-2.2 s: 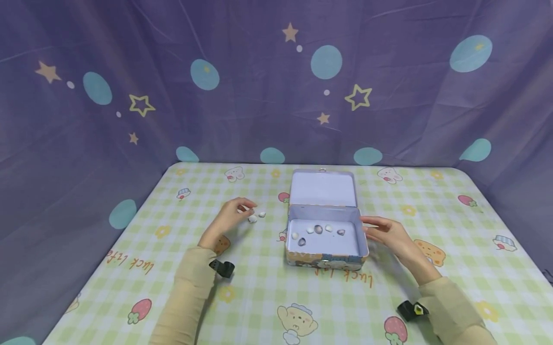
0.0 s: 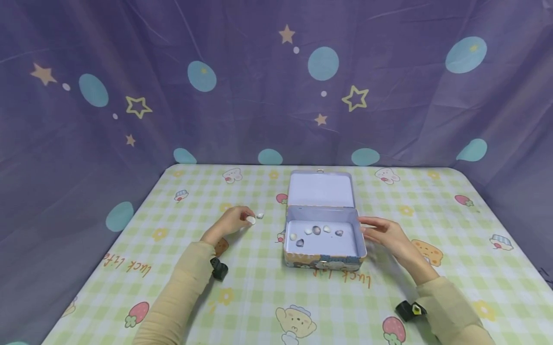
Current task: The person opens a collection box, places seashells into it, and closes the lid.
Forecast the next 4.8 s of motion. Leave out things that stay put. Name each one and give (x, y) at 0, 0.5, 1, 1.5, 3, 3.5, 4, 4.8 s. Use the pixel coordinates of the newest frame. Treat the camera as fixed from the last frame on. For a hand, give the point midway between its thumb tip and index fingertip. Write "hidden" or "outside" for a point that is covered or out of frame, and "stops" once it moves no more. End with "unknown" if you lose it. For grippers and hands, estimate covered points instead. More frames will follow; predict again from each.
larger white seashell: (251, 220) (250, 222) (255, 218) (262, 210) (307, 215) (315, 224) (318, 228) (332, 233)
left hand: (246, 221) (246, 221) (249, 217) (259, 211) (303, 217) (310, 227) (313, 230) (292, 213)

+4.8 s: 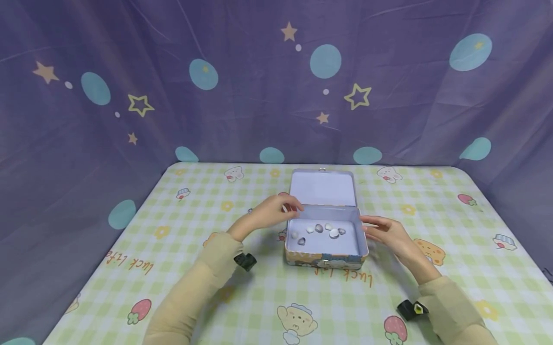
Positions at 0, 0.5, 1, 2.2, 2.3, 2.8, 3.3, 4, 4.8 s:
small dark gray seashell: (250, 211) (250, 211) (250, 211) (250, 211) (250, 211) (251, 210) (252, 210) (252, 209) (265, 203)
left hand: (294, 212) (271, 202) (258, 202) (246, 207) (246, 207) (246, 208) (247, 210) (246, 209) (261, 203)

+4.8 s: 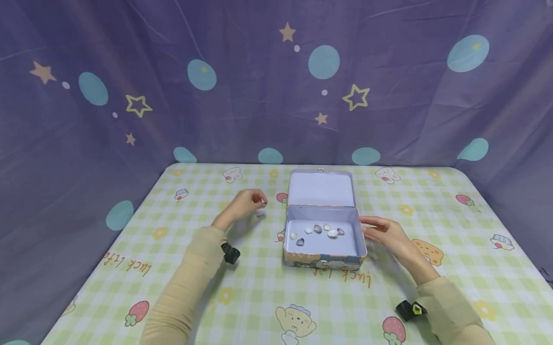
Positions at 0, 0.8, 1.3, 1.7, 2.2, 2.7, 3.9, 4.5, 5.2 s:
small dark gray seashell: (264, 203) (285, 205) (297, 211) (305, 215) (313, 223) (316, 228) hidden hidden hidden
left hand: (259, 204) (279, 206) (291, 210) (300, 216) (307, 222) (310, 227) (282, 208) (266, 203) (258, 208)

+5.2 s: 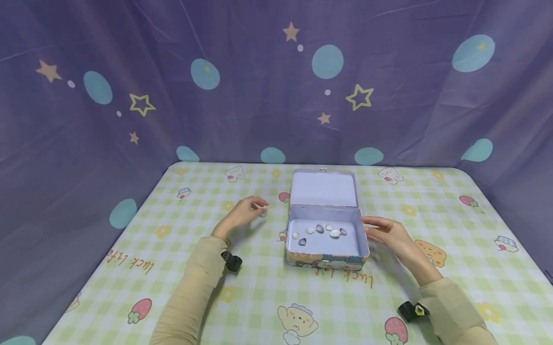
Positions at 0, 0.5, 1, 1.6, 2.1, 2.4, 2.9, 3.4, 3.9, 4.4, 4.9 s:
small white seashell: (263, 214) (263, 214) (262, 212) (262, 211) (262, 212) (265, 213) (272, 211) (277, 210) (287, 212) (297, 216) (305, 221)
left hand: (260, 207) (261, 211) (261, 212) (259, 213) (259, 213) (260, 212) (266, 209) (273, 207) (284, 209) (295, 213) (303, 218)

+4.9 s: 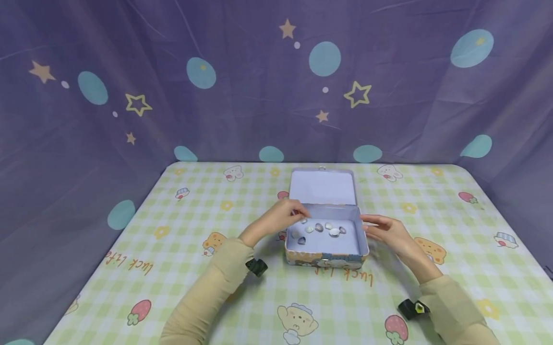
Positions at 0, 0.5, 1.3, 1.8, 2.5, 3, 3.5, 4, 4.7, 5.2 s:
small white seashell: (304, 220) (311, 225) (319, 240) (323, 237) stops
left hand: (301, 217) (308, 222) (316, 230) (309, 228) (293, 211) (285, 193) (280, 185) (283, 181) (283, 183) (282, 178)
right hand: (355, 222) (355, 221) (356, 221) (356, 221) (356, 212) (354, 195) (350, 188) (350, 186) (351, 182) (354, 178)

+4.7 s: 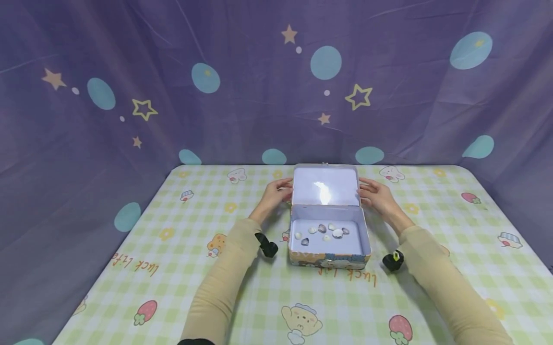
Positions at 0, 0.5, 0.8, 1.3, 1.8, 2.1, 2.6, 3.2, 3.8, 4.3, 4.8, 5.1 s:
cartoon tin box with hinged lid: (328, 217) (328, 213) (329, 214) (329, 220) (331, 228) (330, 232) stops
left hand: (285, 185) (285, 179) (284, 179) (283, 182) (283, 195) (284, 203) (284, 217) (284, 228) (284, 238) (286, 245) stops
right hand: (353, 184) (356, 179) (361, 181) (366, 188) (364, 198) (364, 205) (365, 210) (334, 238) (327, 245) (328, 256) (326, 260) (327, 265)

